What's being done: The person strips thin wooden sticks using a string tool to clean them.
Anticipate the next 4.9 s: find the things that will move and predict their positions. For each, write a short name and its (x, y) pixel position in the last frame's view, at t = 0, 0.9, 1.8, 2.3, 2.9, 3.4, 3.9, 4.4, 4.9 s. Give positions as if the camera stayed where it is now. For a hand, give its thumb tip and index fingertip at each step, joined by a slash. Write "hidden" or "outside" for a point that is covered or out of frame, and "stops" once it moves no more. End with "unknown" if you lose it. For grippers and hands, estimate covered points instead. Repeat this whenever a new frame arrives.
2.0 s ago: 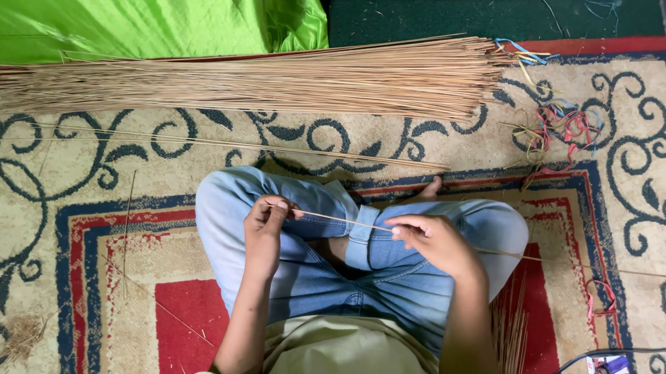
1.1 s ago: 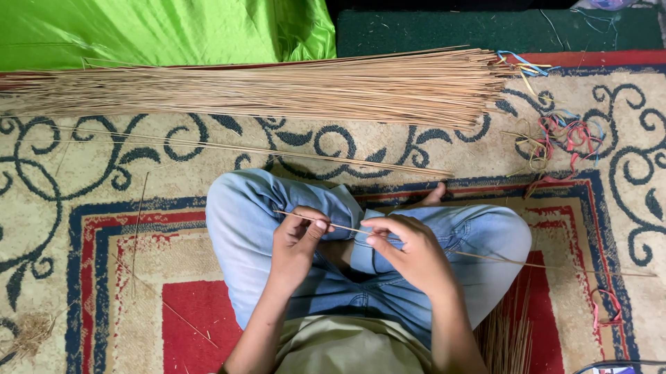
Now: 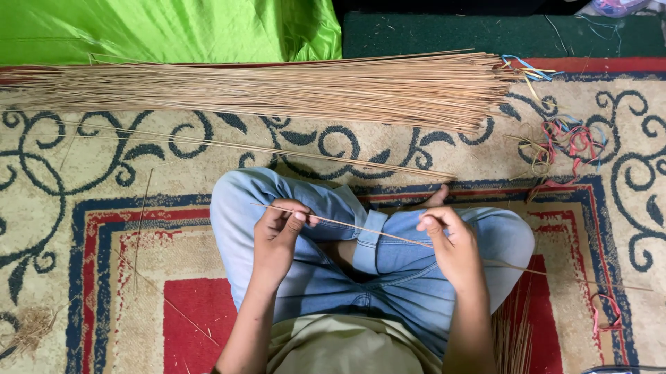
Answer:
thin wooden stick: (447, 249) (416, 248) (418, 240) (401, 248) (409, 245) (406, 252) (413, 251) (427, 253) (427, 251)
left hand: (301, 212)/(305, 212) (320, 216)/(320, 207) (321, 219)/(324, 222) (341, 231)/(338, 234) (342, 243)/(332, 229) (355, 236)/(348, 240) (348, 235)/(345, 238) (357, 238)/(349, 239) (353, 234)/(344, 237)
right hand: (428, 217)/(421, 218) (429, 251)/(421, 259) (432, 246)/(429, 241) (411, 252)/(410, 249) (423, 249)/(423, 248) (419, 255)/(420, 254) (415, 251)/(409, 247) (390, 254)/(391, 242) (402, 243)/(398, 244)

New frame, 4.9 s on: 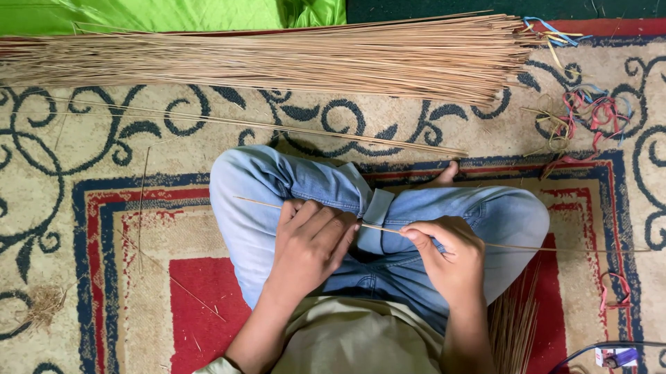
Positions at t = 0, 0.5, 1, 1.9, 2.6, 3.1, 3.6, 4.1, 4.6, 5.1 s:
thin wooden stick: (437, 239) (430, 230) (436, 251) (433, 234) (415, 239) (417, 239) (411, 233) (413, 236) (412, 225) (387, 215)
left hand: (358, 222)/(348, 224) (327, 206)/(308, 220) (313, 224)/(317, 223) (317, 205)/(309, 206) (369, 228)/(364, 227) (371, 228)/(368, 229) (356, 217)/(351, 223) (367, 224)/(358, 234) (341, 216)/(330, 221) (304, 206)/(297, 213)
right hand: (410, 230)/(405, 231) (439, 231)/(438, 230) (468, 258)/(468, 256) (444, 237)/(443, 237) (415, 238)/(412, 238) (399, 238)/(395, 234) (424, 224)/(414, 232) (403, 225)/(401, 231) (429, 229)/(427, 233) (424, 227)/(426, 228)

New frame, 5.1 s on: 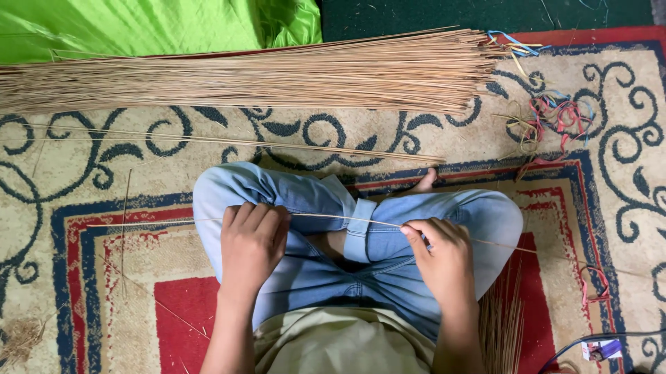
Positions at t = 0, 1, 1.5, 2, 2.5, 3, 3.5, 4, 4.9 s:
thin wooden stick: (368, 220) (334, 221) (321, 221) (313, 218) (310, 222) (294, 208) (318, 237) (344, 237) (362, 233)
left hand: (287, 216)/(280, 223) (301, 220)/(291, 227) (308, 219)/(296, 225) (301, 217)/(287, 223) (295, 220)/(281, 225) (275, 210)/(269, 206) (338, 240)/(326, 241) (334, 235)/(324, 244) (334, 230)/(323, 237)
right hand: (405, 230)/(407, 231) (431, 231)/(431, 231) (439, 233)/(436, 231) (446, 231)/(449, 227) (455, 234)/(461, 232) (479, 234)/(484, 233) (419, 249)/(421, 250) (434, 247)/(431, 243) (419, 260)/(413, 266)

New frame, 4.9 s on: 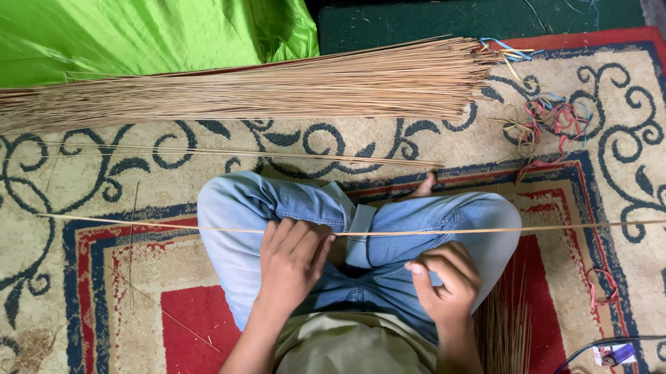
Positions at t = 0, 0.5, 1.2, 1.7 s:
left hand: (331, 232)/(321, 240) (343, 239)/(338, 239) (337, 235)/(332, 234) (352, 242)/(348, 242)
right hand: (414, 259)/(410, 266) (379, 247)/(368, 248) (441, 252)/(427, 272) (368, 241)/(369, 244)

